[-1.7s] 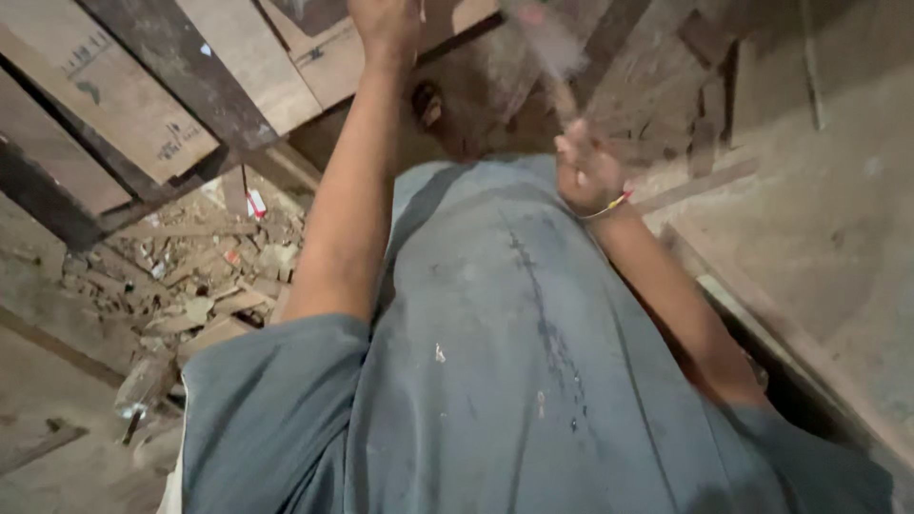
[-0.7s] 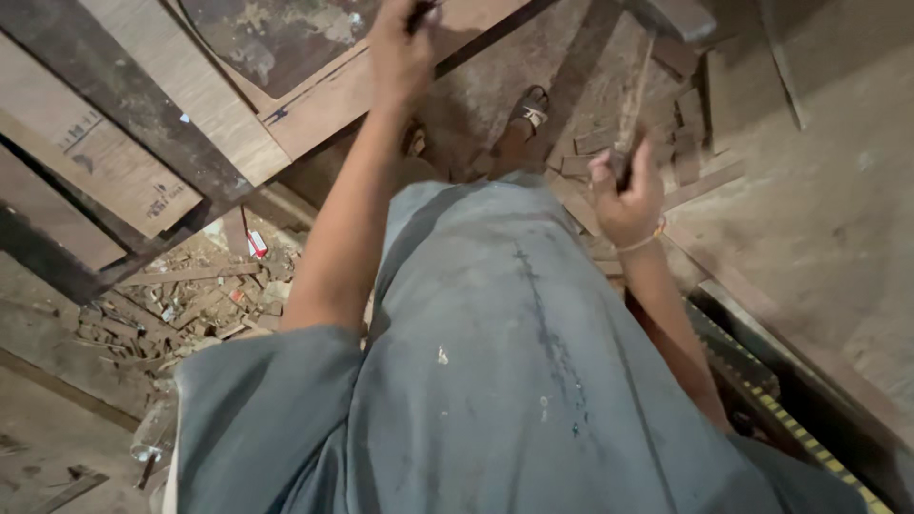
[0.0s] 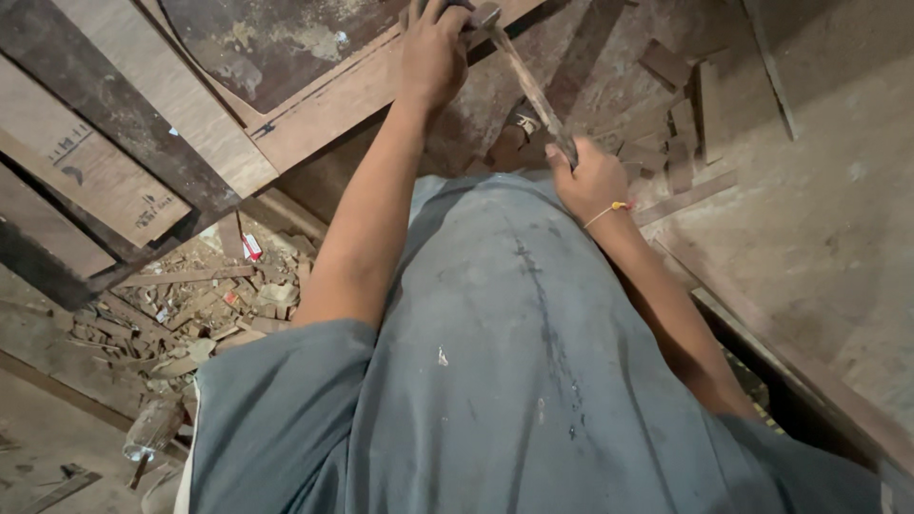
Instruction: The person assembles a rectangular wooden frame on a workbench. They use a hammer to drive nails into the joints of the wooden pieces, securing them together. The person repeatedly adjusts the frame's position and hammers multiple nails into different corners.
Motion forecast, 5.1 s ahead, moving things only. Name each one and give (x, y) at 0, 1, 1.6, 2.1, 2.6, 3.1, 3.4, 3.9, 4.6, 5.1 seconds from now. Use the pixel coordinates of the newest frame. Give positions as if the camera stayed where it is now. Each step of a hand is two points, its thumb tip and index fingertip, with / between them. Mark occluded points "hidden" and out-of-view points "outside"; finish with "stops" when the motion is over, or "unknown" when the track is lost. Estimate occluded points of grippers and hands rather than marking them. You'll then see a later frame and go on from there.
hammer with wooden handle: (523, 77) (565, 80) (602, 111) (616, 122) (635, 184) (832, 18) outside outside outside outside
small green cardboard nail box: hidden hidden hidden outside outside outside outside (214, 9) stops
left hand: (460, 34)/(469, 18) (449, 34)/outside (447, 28)/outside outside outside outside outside outside outside outside
right hand: (549, 148)/(569, 152) (560, 142)/(576, 154) (556, 140)/(570, 144) (599, 175)/(606, 196) (617, 197)/(622, 206) (750, 57)/(727, 84) outside outside outside outside

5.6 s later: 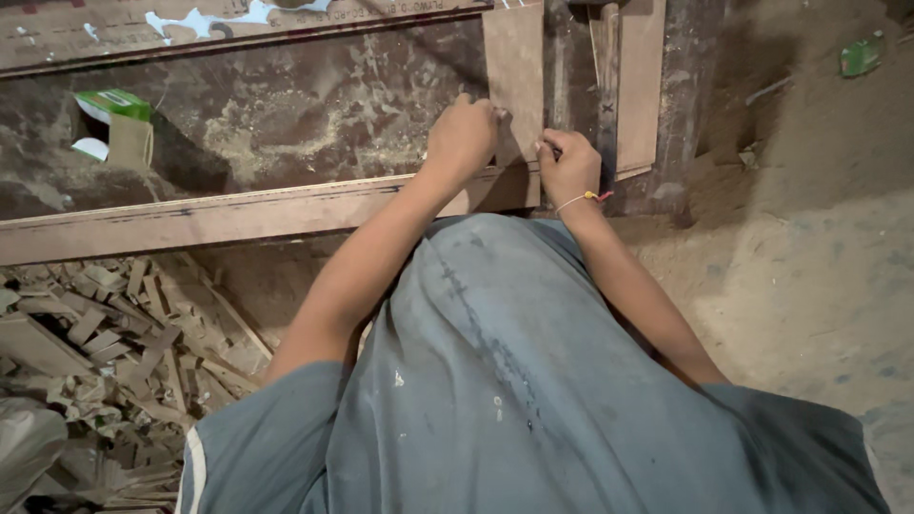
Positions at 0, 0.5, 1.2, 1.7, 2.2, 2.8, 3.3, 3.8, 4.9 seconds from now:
hammer with wooden handle: (608, 79) (608, 79) (608, 79) (626, 72) (599, 75) (547, 68) (563, 29) outside (589, 93)
left hand: (503, 113)/(492, 118) (500, 115)/(489, 120) (442, 79)/(444, 76) (465, 66)/(469, 57) (503, 24)/(503, 21) (493, 32)/(502, 8) (502, 54)/(492, 39) (512, 68)/(495, 61) (523, 71)/(497, 65)
right hand: (540, 145)/(545, 135) (538, 145)/(544, 140) (562, 135)/(579, 129) (620, 121)/(630, 108) (592, 140)/(612, 116) (586, 139)/(574, 82) (551, 99)/(571, 85) (552, 60)/(572, 49) (585, 154)/(598, 155)

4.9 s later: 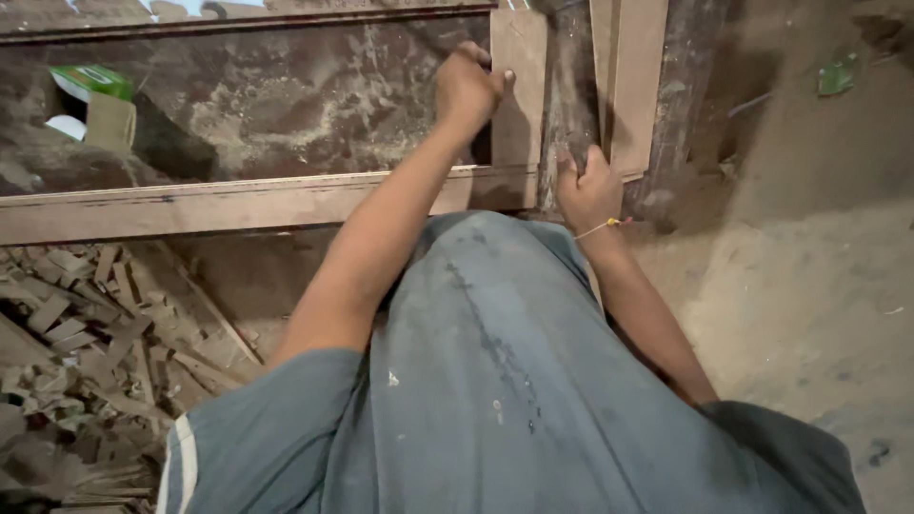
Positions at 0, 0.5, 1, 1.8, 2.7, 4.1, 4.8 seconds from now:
hammer with wooden handle: (573, 100) (579, 100) (589, 91) (536, 48) (555, 26) (594, 93) (622, 93)
short rectangular plywood piece: (517, 89) (517, 86) (523, 84) (533, 62) stops
left hand: (509, 73)/(484, 65) (505, 69)/(483, 63) (507, 65)/(485, 57) (507, 55)/outside (500, 17)/outside (524, 31)/(534, 29) (507, 27)/(507, 18)
right hand: (567, 160)/(580, 161) (560, 157)/(574, 161) (576, 132)/(588, 131) (539, 134)/(554, 121) (551, 131)/(565, 109) (580, 163)/(608, 127) (597, 165)/(618, 139)

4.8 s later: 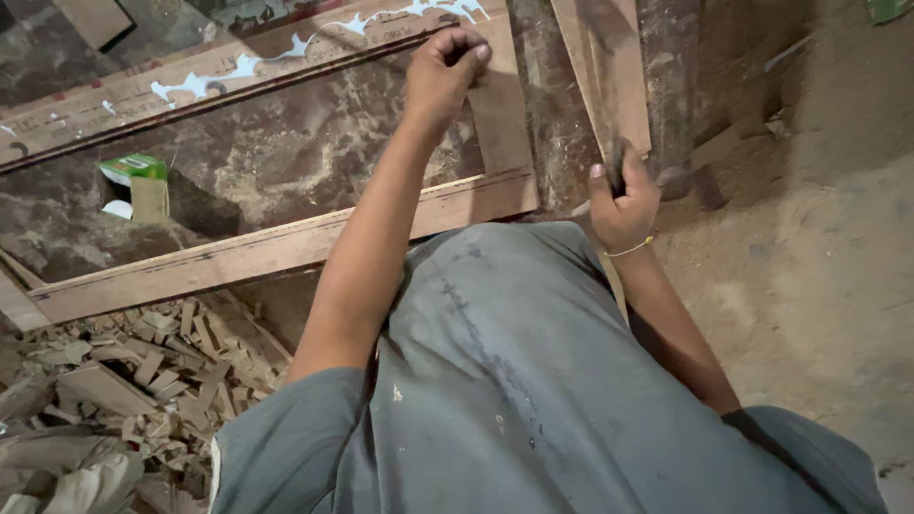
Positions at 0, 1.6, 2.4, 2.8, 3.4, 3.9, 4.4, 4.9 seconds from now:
hammer with wooden handle: (607, 93) (567, 89) (527, 88) (530, 84) (538, 93) (559, 103) (625, 86) (582, 96)
right hand: (597, 167)/(613, 137) (573, 154)/(576, 106) (561, 156)/(553, 110) (571, 154)/(556, 109) (561, 160)/(558, 113) (565, 167)/(569, 128) (572, 144)/(563, 112) (582, 174)/(593, 131)

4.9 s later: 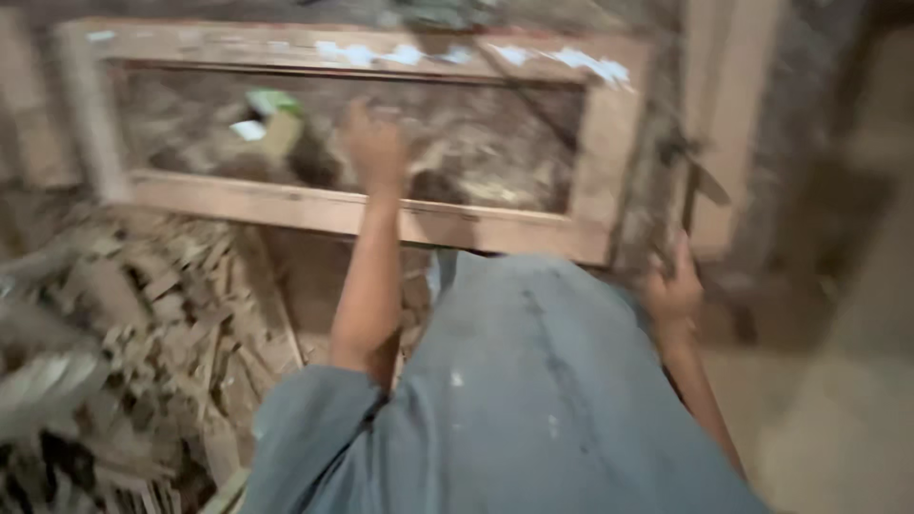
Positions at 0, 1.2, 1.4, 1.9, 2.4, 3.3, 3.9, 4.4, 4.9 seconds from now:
hammer with wooden handle: (683, 200) (678, 210) (669, 236) (637, 253) (637, 250) (624, 251) (727, 336) (624, 240) (640, 241)
left hand: (390, 114)/(379, 100) (353, 112)/(350, 104) (454, 128)/(456, 119) (598, 202)/(608, 196) (594, 203)/(604, 194) (588, 180)/(634, 146) (581, 170)/(635, 140) (577, 167)/(627, 141) (576, 169)/(625, 141)
right hand: (654, 261)/(678, 231) (648, 264)/(670, 249) (638, 275)/(657, 264) (633, 298)/(644, 301) (638, 294)/(649, 298) (628, 292)/(637, 289) (662, 309)/(664, 302) (627, 287)/(622, 299) (624, 283)/(632, 284)

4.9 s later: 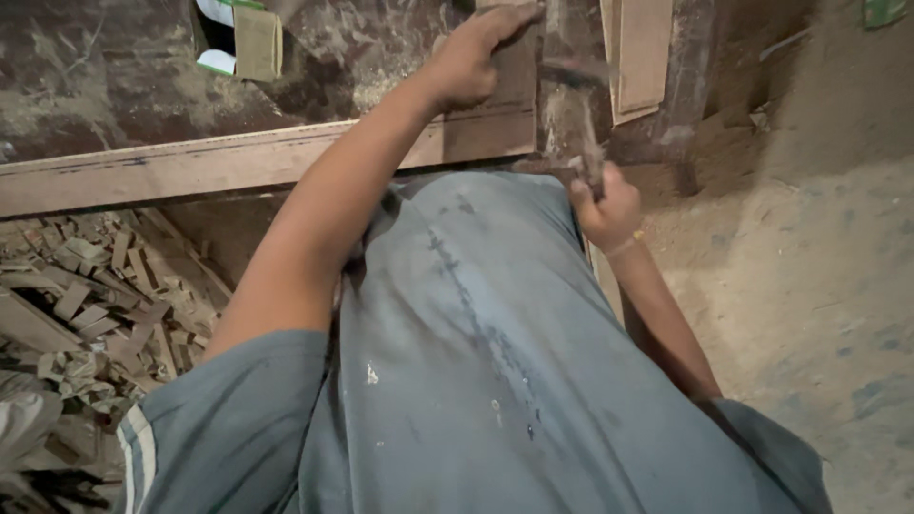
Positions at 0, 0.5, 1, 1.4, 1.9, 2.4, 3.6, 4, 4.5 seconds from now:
hammer with wooden handle: (586, 126) (643, 234) (608, 229) (606, 201) (603, 153) (614, 153) (556, 135) (561, 126) (659, 198)
small green cardboard nail box: (238, 39) (238, 39) (279, 39) (291, 30) (346, 18) stops
left hand: (490, 60)/(536, 7) (227, 24)/(224, 3) (243, 44)/(252, 32) (263, 54)/(264, 33) (296, 11)/(288, 11) (423, 66)/(425, 56) (463, 63)/(474, 40) (459, 68)/(462, 43) (445, 45)/(455, 49)
right hand: (576, 180)/(588, 176) (591, 226)/(597, 225) (584, 233)/(601, 238) (598, 222)/(609, 226) (597, 200)/(611, 216) (597, 202)/(597, 204) (585, 184)/(606, 190) (591, 189)/(609, 195) (601, 189)/(609, 181)

